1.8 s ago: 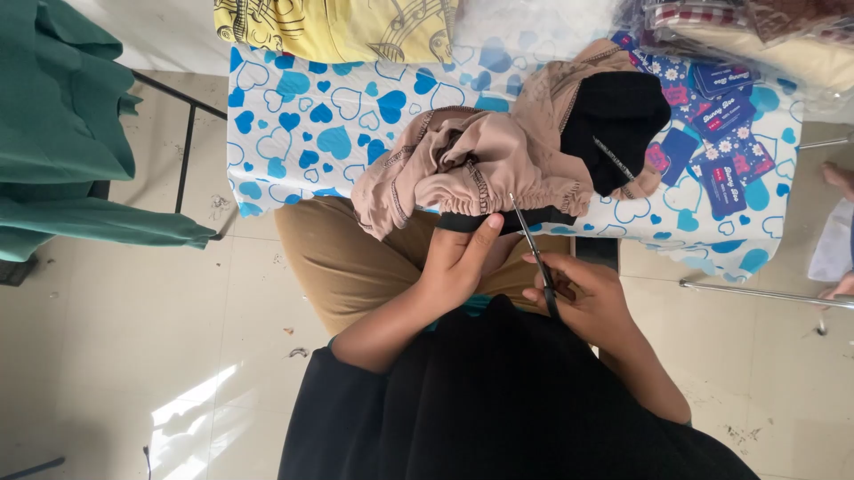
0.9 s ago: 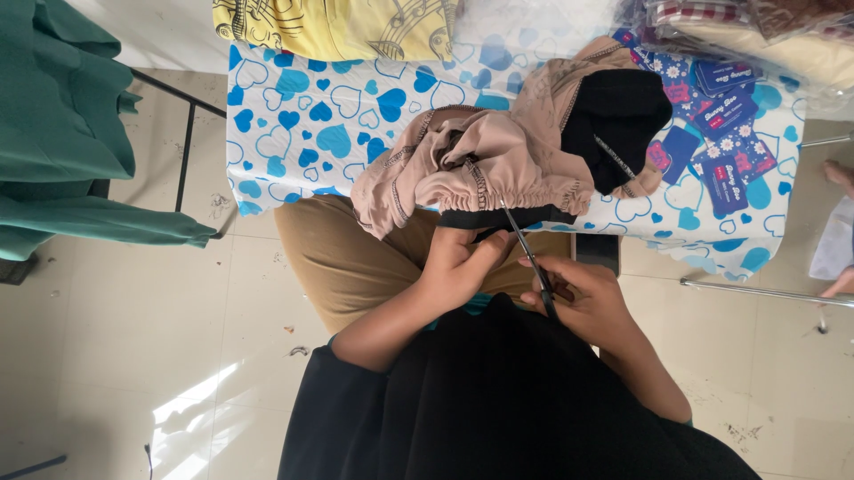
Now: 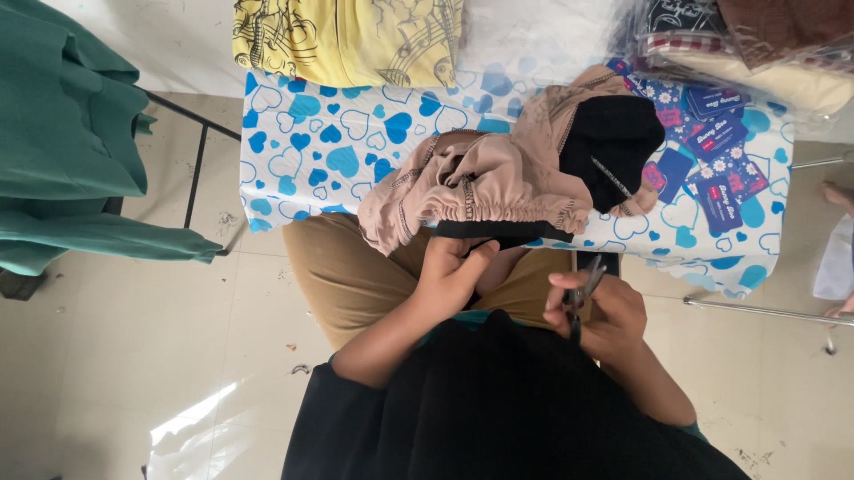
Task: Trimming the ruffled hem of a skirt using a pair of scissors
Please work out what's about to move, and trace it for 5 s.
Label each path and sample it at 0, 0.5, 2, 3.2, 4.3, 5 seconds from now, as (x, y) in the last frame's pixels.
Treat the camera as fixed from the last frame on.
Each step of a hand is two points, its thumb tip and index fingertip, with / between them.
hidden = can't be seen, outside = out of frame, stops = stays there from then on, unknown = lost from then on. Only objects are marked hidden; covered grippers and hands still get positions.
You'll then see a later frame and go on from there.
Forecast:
black-handled scissors: (583, 291) (527, 271) (457, 260) (529, 252) (525, 293) (560, 263)
left hand: (490, 239)/(503, 208) (494, 236)/(486, 228) (481, 204)/(487, 211) (470, 199)/(472, 233) (454, 199)/(495, 199) (487, 206)/(499, 233)
right hand: (538, 314)/(549, 275) (514, 302)/(525, 271) (455, 292)/(459, 255) (521, 294)/(522, 255) (520, 337)/(516, 293) (551, 317)/(549, 269)

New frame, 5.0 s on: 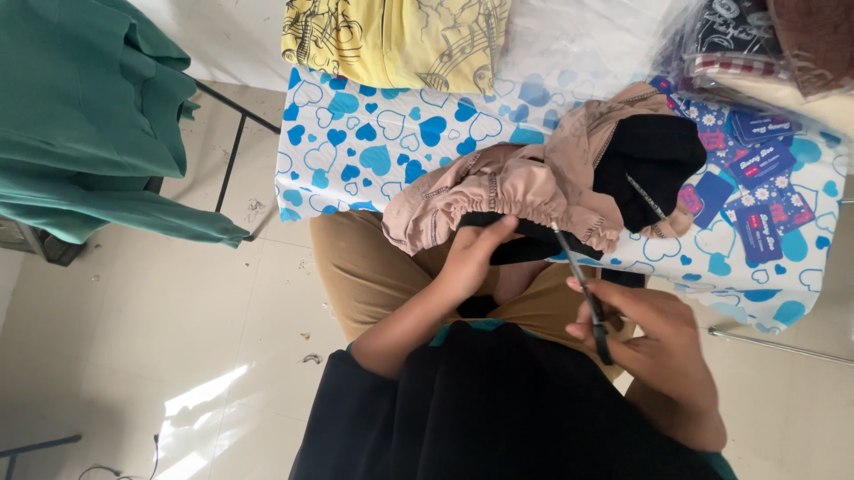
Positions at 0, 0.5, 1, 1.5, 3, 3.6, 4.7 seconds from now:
black-handled scissors: (583, 284) (583, 328) (567, 251) (648, 215) (568, 242) stops
left hand: (513, 220)/(523, 247) (525, 235)/(484, 275) (563, 282)/(564, 246) (484, 227)/(493, 213) (476, 212)/(490, 190) (477, 214)/(491, 197) (490, 229)/(504, 214)
right hand: (569, 337)/(572, 289) (565, 364)/(557, 320) (545, 273)/(575, 232) (596, 226)/(624, 217) (571, 263)/(581, 235) (558, 262)/(573, 229) (562, 256)/(576, 226)

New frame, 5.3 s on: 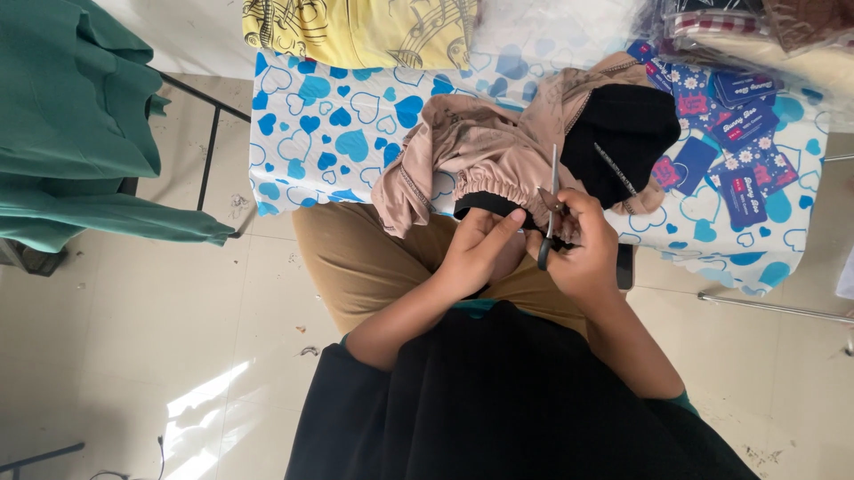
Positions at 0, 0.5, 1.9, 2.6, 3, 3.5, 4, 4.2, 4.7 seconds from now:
black-handled scissors: (552, 207) (618, 190) (566, 212) (556, 209) (550, 218) (543, 216) (545, 214) (544, 213) (540, 210)
left hand: (492, 203)/(497, 200) (468, 181)/(475, 205) (494, 211)/(502, 202) (489, 203)/(500, 190) (491, 208)/(499, 194) (493, 207)/(497, 206) (494, 210)/(497, 210) (494, 210)/(498, 210) (497, 205)/(496, 221)
right hand: (527, 228)/(559, 198) (596, 206)/(616, 179) (565, 230)/(574, 195) (561, 232)/(567, 199) (557, 236)/(560, 200) (571, 229)/(556, 201) (571, 226)/(556, 197) stops

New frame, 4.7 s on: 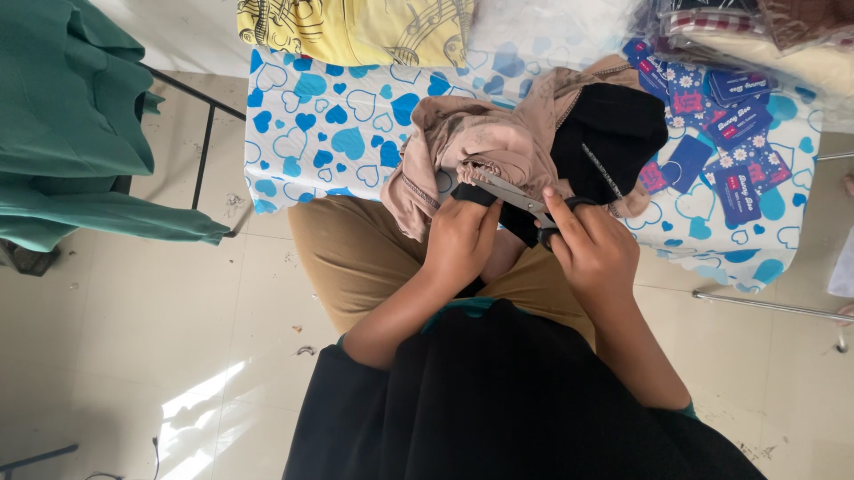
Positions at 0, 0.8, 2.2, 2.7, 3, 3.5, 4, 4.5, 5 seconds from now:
black-handled scissors: (535, 207) (532, 206) (556, 212) (558, 206) (566, 206) (558, 210) (553, 220) (566, 214) (558, 216)
left hand: (493, 202)/(492, 218) (495, 205)/(500, 184) (494, 213)/(499, 195) (475, 195)/(479, 185) (476, 193)/(478, 179) (473, 188)/(475, 178) (466, 186)/(471, 177) stops
right hand: (565, 219)/(548, 192) (557, 220)/(543, 193) (540, 243)/(558, 202) (554, 225)/(570, 195) (549, 227)/(572, 190) (554, 228)/(568, 199) (552, 239)/(561, 205) (560, 233)/(575, 201) (558, 238)/(566, 204)

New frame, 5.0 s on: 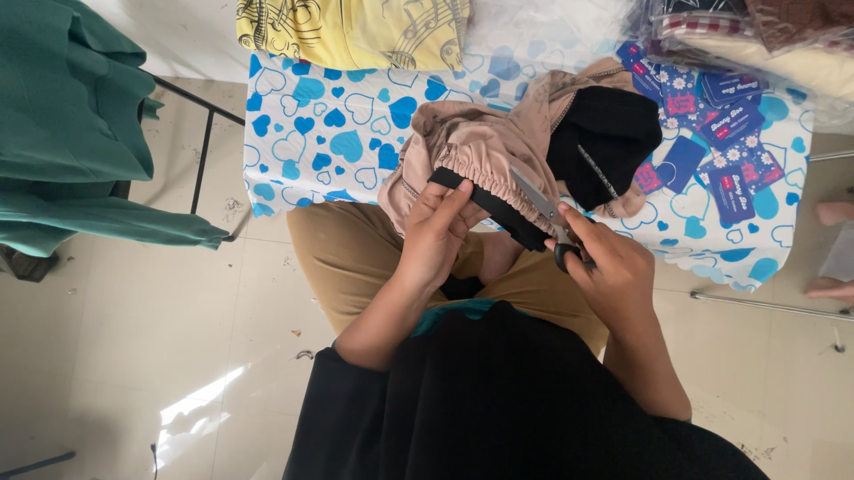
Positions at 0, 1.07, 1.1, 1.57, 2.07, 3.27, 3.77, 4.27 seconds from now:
black-handled scissors: (555, 217) (551, 217) (554, 217) (551, 216) (547, 216) (563, 213) (570, 229) (554, 237)
left hand: (463, 187)/(466, 177) (468, 194)/(467, 184) (471, 195)/(469, 184) (475, 206)/(473, 187) (480, 208)/(480, 189) (475, 205)/(475, 186) (475, 198)/(476, 180) (471, 196)/(472, 181)
right hand: (555, 239)/(563, 205) (557, 236)/(563, 206) (558, 234)/(563, 205) (558, 234)/(566, 208) (555, 233)/(561, 208) (551, 239)/(569, 202) (559, 257)/(571, 214) (566, 268)/(557, 226)

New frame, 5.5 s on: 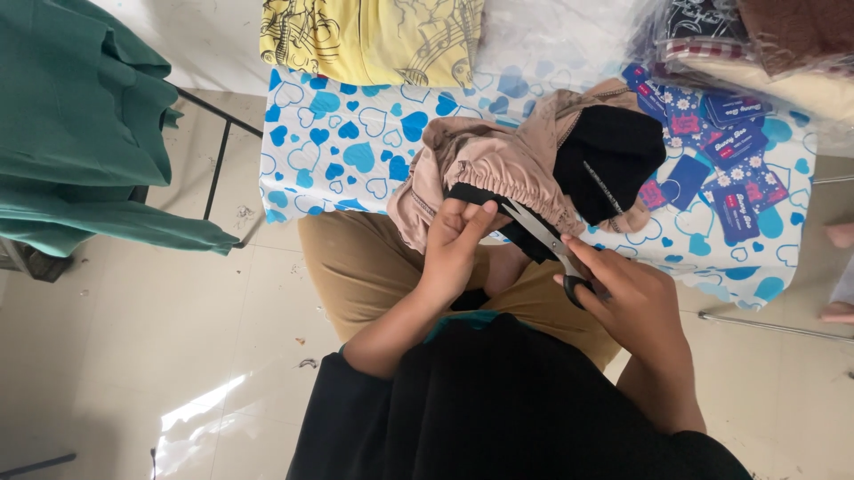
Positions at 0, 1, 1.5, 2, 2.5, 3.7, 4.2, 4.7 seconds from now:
black-handled scissors: (555, 245) (555, 251) (559, 249) (557, 247) (554, 242) (574, 244) (568, 242) (560, 243)
left hand: (484, 211)/(486, 204) (494, 226)/(499, 229) (494, 229)/(500, 215) (496, 229)/(502, 222) (505, 231)/(512, 226) (485, 215)/(489, 208) (484, 217)/(487, 210) (490, 223)/(493, 226)
right hand: (572, 278)/(564, 236) (571, 283)/(561, 240) (575, 278)/(564, 238) (576, 273)/(564, 236) (574, 268)/(559, 232) (598, 274)/(582, 233) (590, 265)/(576, 231) (588, 265)/(572, 232)

